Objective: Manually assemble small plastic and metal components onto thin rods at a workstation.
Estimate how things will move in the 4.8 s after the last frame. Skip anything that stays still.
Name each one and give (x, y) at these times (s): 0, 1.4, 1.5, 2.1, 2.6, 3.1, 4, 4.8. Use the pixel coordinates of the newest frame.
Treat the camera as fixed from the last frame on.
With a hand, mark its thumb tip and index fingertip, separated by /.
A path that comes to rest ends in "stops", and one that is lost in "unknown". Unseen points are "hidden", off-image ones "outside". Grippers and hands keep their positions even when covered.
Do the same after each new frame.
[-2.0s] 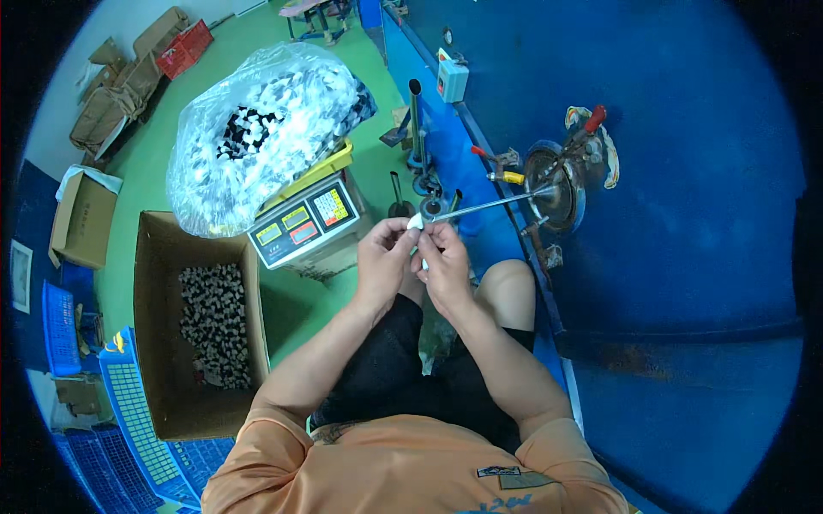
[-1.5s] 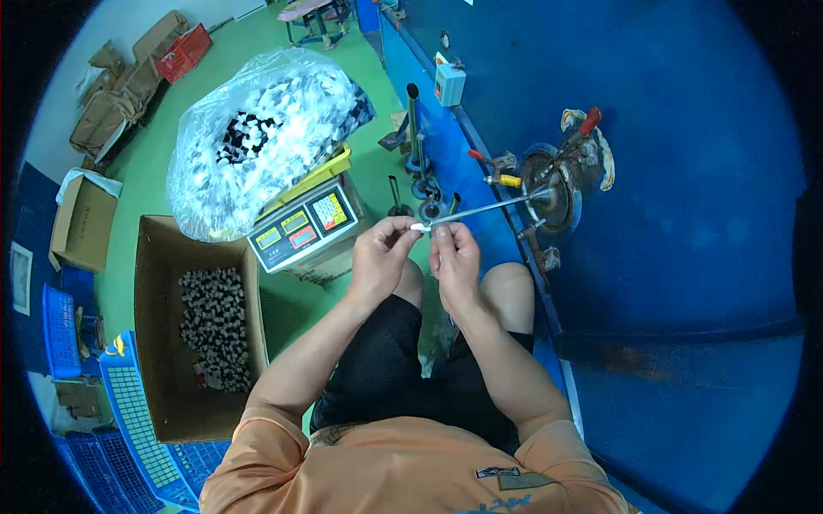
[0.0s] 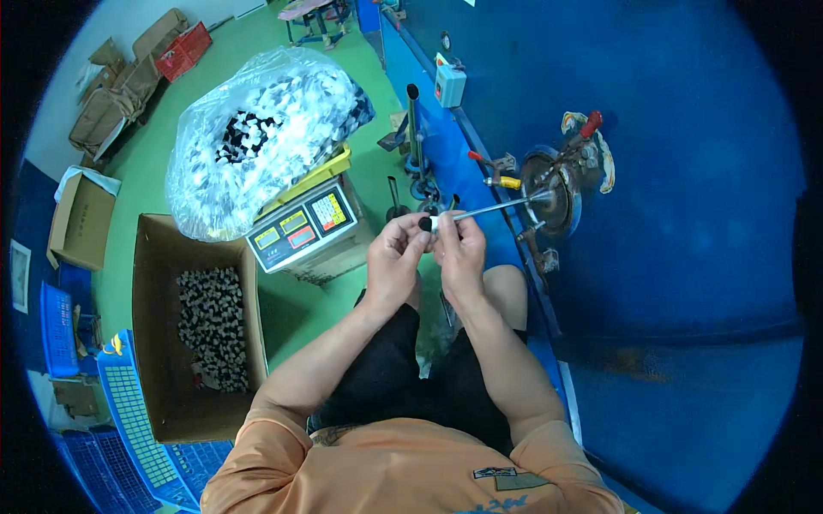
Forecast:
small black-and-white sleeve: hidden (404, 243) (404, 230) (422, 227) (431, 224) (402, 233) hidden hidden
small black-and-white sleeve: hidden hidden hidden hidden hidden hidden (407, 245) (427, 224)
left hand: (425, 237)/(426, 219) (400, 237)/(398, 231) (400, 230)/(400, 226) (413, 226)/(417, 226) (427, 228)/(432, 220) (401, 239)/(400, 232) (410, 248)/(413, 240) (418, 226)/(422, 221)
right hand: (443, 216)/(437, 218) (447, 227)/(421, 231) (449, 226)/(425, 232) (458, 224)/(434, 229) (447, 217)/(440, 220) (424, 221)/(421, 222) (452, 224)/(416, 229) (444, 228)/(434, 226)

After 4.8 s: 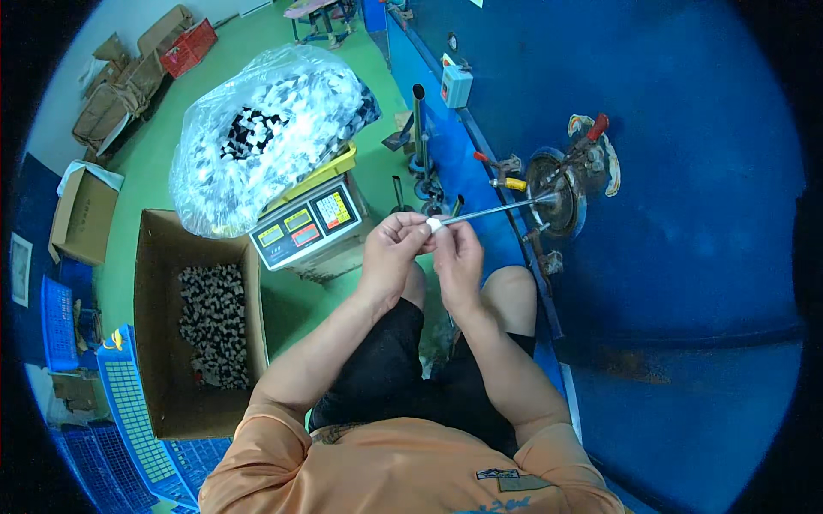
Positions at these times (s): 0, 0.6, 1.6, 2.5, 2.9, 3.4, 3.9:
left hand: (422, 226)/(426, 221) (431, 231)/(432, 220) (427, 273)/(423, 267) (421, 233)/(422, 213) (422, 234)/(419, 213) (429, 234)/(428, 218) (417, 236)/(416, 224)
right hand: (449, 229)/(439, 227) (445, 220)/(440, 220) (449, 227)/(410, 222) (459, 225)/(437, 235) (463, 225)/(443, 234) (448, 218)/(442, 221) (435, 223)/(429, 229)

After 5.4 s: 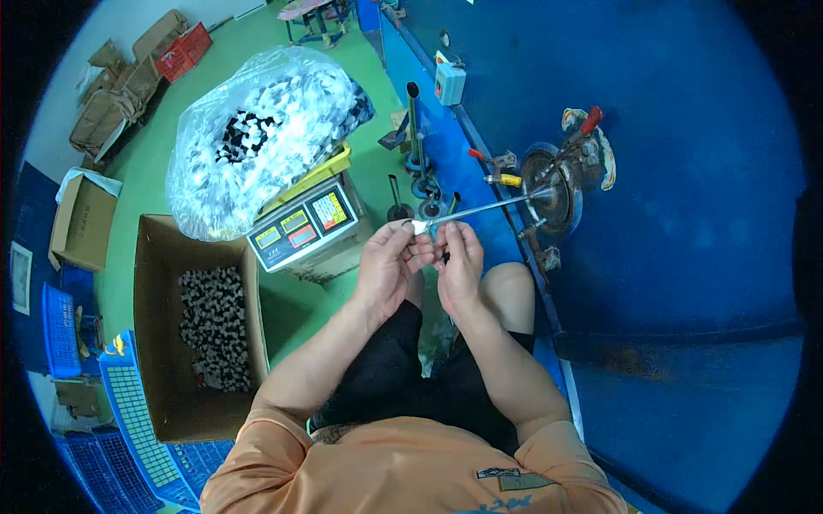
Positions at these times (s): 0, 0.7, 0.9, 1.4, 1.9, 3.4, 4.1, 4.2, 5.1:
small black-and-white sleeve: (415, 226) (427, 225) (428, 222) (224, 248) hidden hidden hidden hidden hidden
small black-and-white sleeve: (446, 257) (437, 262) (435, 263) (428, 267) (420, 251) (429, 221) (345, 254) (269, 264) hidden
left hand: (409, 226)/(418, 226) (426, 235)/(427, 224) (427, 227)/(429, 217) (240, 249)/(252, 239) (416, 263)/(414, 253) (423, 233)/(424, 224) (342, 255)/(345, 250) (267, 269)/(273, 264) (284, 131)/(274, 129)
right hand: (454, 225)/(444, 230) (441, 218)/(433, 221) (444, 215)/(435, 219) (436, 236)/(417, 241) (449, 225)/(414, 226) (442, 218)/(438, 216) (414, 240)/(413, 238) (419, 242)/(420, 237) (423, 243)/(422, 231)

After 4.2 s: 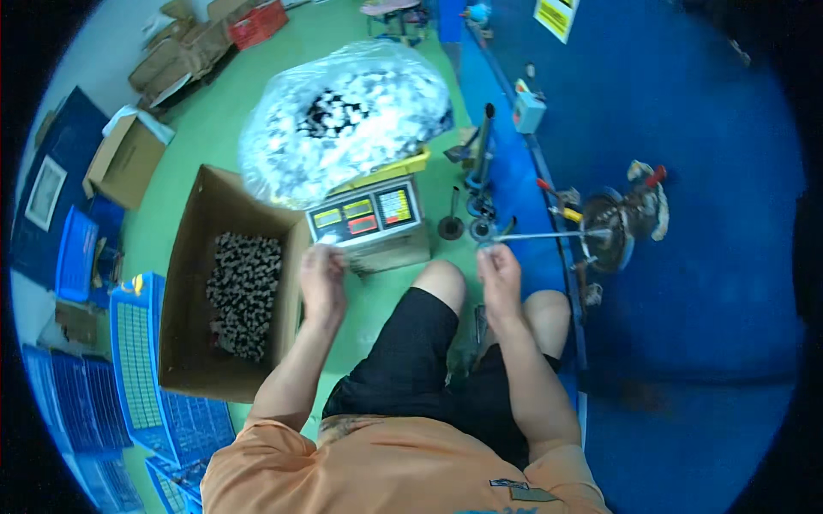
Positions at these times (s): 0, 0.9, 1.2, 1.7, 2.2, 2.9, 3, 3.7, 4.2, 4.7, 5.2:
handful of black-and-white sleeves: hidden hidden (337, 104) (320, 106) (308, 110) (390, 179) (402, 190) (480, 263) (485, 261) (502, 266) (503, 266)
small black-and-white sleeve: hidden hidden hidden hidden hidden hidden hidden hidden (470, 244) (478, 245) (496, 238)
left hand: (324, 247)/(331, 245) (361, 121)/(350, 117) (330, 109)/(324, 112) (324, 108)/(320, 113) (319, 106)/(325, 104) (472, 255)/(470, 251) (485, 252)/(483, 245) (465, 262)/(474, 251) (468, 252)/(469, 242) (471, 244)/(475, 238) (486, 243)/(491, 232)
right hand: (478, 254)/(479, 250) (478, 257)/(478, 245) (477, 255)/(475, 246) (471, 256)/(467, 249) (474, 255)/(466, 249) (482, 253)/(466, 242) (491, 256)/(486, 240) (491, 245)/(478, 244) (492, 245)/(483, 244) (510, 242)/(499, 244) (507, 244)/(497, 243)

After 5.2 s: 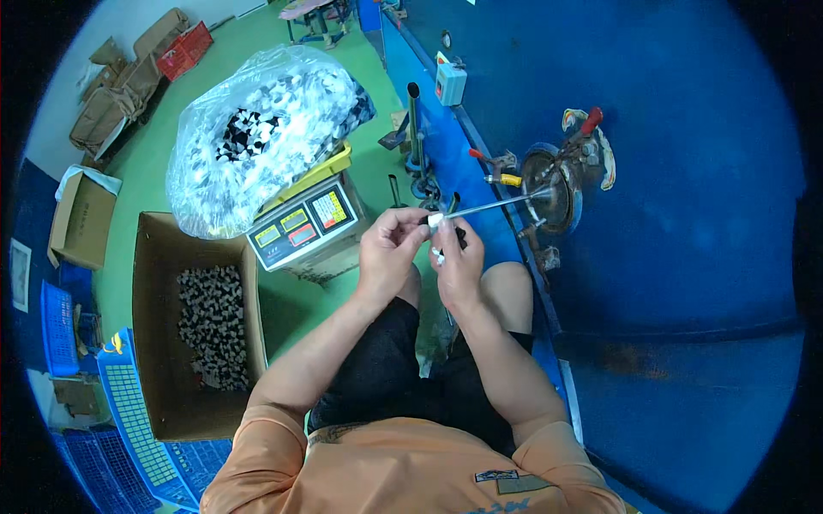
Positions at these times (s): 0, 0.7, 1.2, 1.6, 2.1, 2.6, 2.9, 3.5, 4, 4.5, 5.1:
handful of black-and-white sleeves: (445, 249) (438, 244) (422, 254) (425, 254) (431, 254) (441, 257) (436, 266) (433, 256) (436, 254) (419, 254) (437, 239)
small black-and-white sleeve: hidden hidden hidden hidden (406, 240) (418, 227) (418, 226) (430, 219) (427, 221) hidden hidden
left hand: (422, 229)/(425, 216) (415, 232)/(412, 225) (405, 260)/(404, 247) (414, 253)/(418, 237) (406, 242)/(407, 230) (407, 224)/(406, 223) (408, 223)/(406, 222) (421, 221)/(420, 219) (427, 227)/(428, 221) (401, 271)/(396, 260) (412, 245)/(414, 234)
right hand: (444, 225)/(435, 226) (440, 220)/(433, 220) (429, 232)/(416, 232) (423, 235)/(415, 224) (432, 230)/(422, 226) (453, 226)/(435, 237) (447, 229)/(432, 232) (439, 220)/(430, 218) (443, 216)/(436, 214) (435, 223)/(422, 226) (422, 231)/(422, 232)

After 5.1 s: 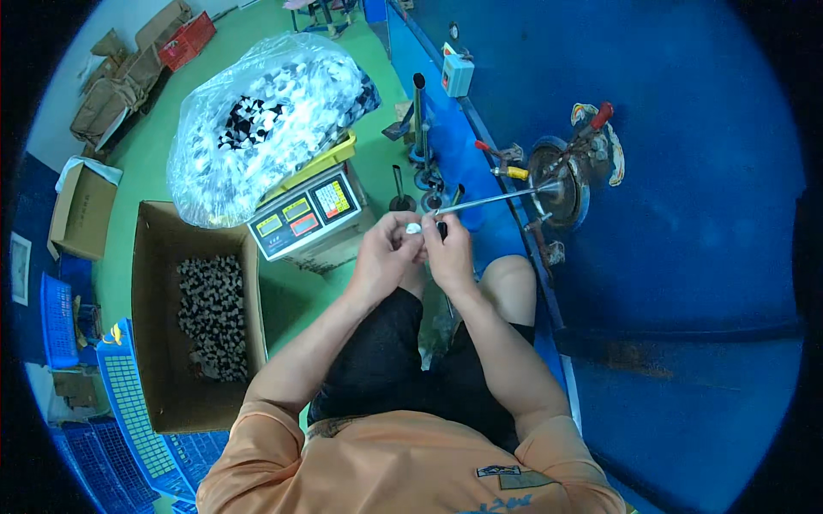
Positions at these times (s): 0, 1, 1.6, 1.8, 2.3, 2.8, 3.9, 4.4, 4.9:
handful of black-and-white sleeves: (441, 231) (453, 238) (457, 236) (453, 230) (458, 229) (458, 226) hidden (451, 237) (450, 236)
small black-and-white sleeve: (413, 229) (425, 218) (425, 215) (425, 213) (434, 212) (427, 213) hidden hidden hidden
small black-and-white sleeve: hidden hidden hidden hidden hidden hidden (426, 233) (422, 219) (431, 211)
left hand: (415, 237)/(418, 227) (422, 227)/(414, 209) (424, 224)/(416, 203) (424, 222)/(420, 202) (429, 221)/(428, 210) (419, 220)/(421, 213) (417, 232)/(415, 232) (412, 220)/(409, 209) (428, 218)/(425, 203)
right hand: (426, 223)/(426, 224) (445, 221)/(441, 223) (438, 225)/(439, 225) (432, 221)/(433, 219) (449, 207)/(442, 209) (445, 210)/(438, 212) (422, 240)/(425, 226) (434, 227)/(437, 224) (450, 209)/(442, 211)

